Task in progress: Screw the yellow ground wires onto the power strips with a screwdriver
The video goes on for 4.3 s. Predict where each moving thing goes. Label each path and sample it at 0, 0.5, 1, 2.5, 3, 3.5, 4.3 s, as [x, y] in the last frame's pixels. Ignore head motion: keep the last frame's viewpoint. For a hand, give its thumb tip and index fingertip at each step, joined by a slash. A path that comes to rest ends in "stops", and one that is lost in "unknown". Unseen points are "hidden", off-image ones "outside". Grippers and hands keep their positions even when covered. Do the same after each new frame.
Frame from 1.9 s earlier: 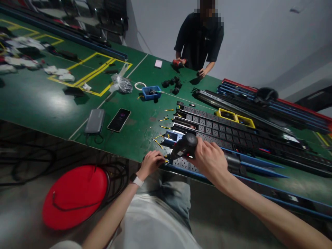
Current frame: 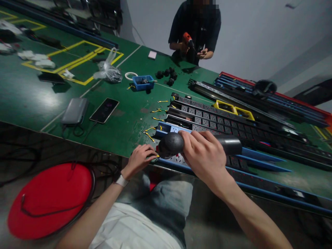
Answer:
left hand: [156, 156]/[155, 156] [156, 155]/[155, 155] [156, 154]/[155, 155] [156, 155]/[155, 156] [156, 156]/[155, 156] [156, 166]/[156, 166] [180, 192]/[174, 193]
right hand: [184, 140]/[181, 136] [188, 139]/[184, 135] [188, 138]/[185, 134] [190, 139]/[185, 135] [189, 138]/[186, 134] [189, 140]/[186, 135] [189, 137]/[187, 132]

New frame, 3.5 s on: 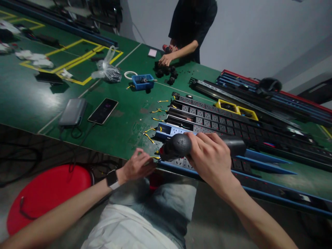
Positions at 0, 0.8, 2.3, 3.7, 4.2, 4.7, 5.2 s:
left hand: [155, 169]/[155, 169] [180, 197]/[174, 198] [155, 158]/[156, 157] stops

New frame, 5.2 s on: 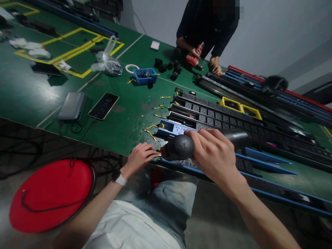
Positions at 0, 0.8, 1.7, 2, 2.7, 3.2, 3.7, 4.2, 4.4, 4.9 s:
black cordless drill screwdriver: [196, 145] [199, 145] [204, 155] [199, 153] [199, 150] [205, 148] [202, 148] [205, 149] [204, 149] [202, 149]
left hand: [157, 155]/[157, 155] [157, 155]/[157, 154] [157, 155]/[157, 155] [152, 153]/[155, 155] [153, 153]/[156, 154] [154, 152]/[158, 153] [157, 162]/[166, 148] [188, 162]/[188, 141] [189, 163]/[187, 142] [181, 160]/[180, 136]
right hand: [193, 139]/[187, 135] [196, 144]/[193, 137] [201, 147]/[199, 139] [190, 143]/[187, 139] [191, 144]/[186, 140] [196, 141]/[193, 138] [193, 143]/[190, 138] [199, 154]/[207, 129] [210, 166]/[253, 156] [235, 167]/[246, 147]

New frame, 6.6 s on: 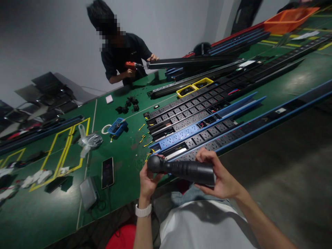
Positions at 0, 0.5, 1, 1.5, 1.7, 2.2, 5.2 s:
black cordless drill screwdriver: [181, 169] [175, 162] [172, 168] [168, 169] [161, 176] [152, 174] hidden
right hand: [196, 184]/[201, 162] [194, 169]/[203, 147] [190, 175]/[204, 162] [186, 179]/[199, 152] [184, 192]/[197, 163] [183, 187]/[188, 176] unknown

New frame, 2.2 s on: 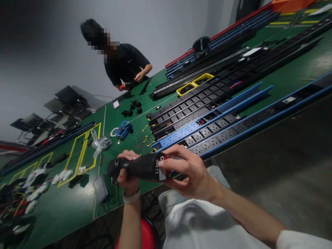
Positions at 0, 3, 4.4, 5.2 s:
black cordless drill screwdriver: [140, 167] hidden [173, 131] [178, 144]
left hand: [123, 171]/[131, 163] [162, 160]/[165, 161] [155, 161]/[156, 158] [158, 162]/[158, 161]

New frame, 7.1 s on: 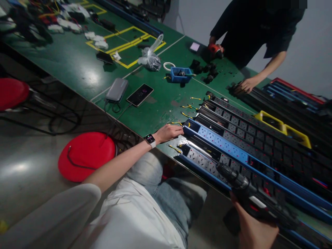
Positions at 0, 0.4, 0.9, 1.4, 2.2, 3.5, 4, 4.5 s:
black cordless drill screwdriver: [252, 199] [246, 197] [248, 200] [246, 200] [245, 193] [236, 185] stops
left hand: [179, 133]/[182, 135] [189, 142]/[188, 136] [195, 155]/[192, 149] [195, 156]/[191, 151] [177, 133]/[177, 132] [178, 135]/[178, 136] [179, 135]/[179, 136] [176, 126]/[177, 127]
right hand: [231, 190]/[259, 189] [231, 193]/[253, 192] [229, 195]/[249, 192] [229, 199]/[243, 194] [230, 189]/[233, 194] [226, 185]/[229, 185] stops

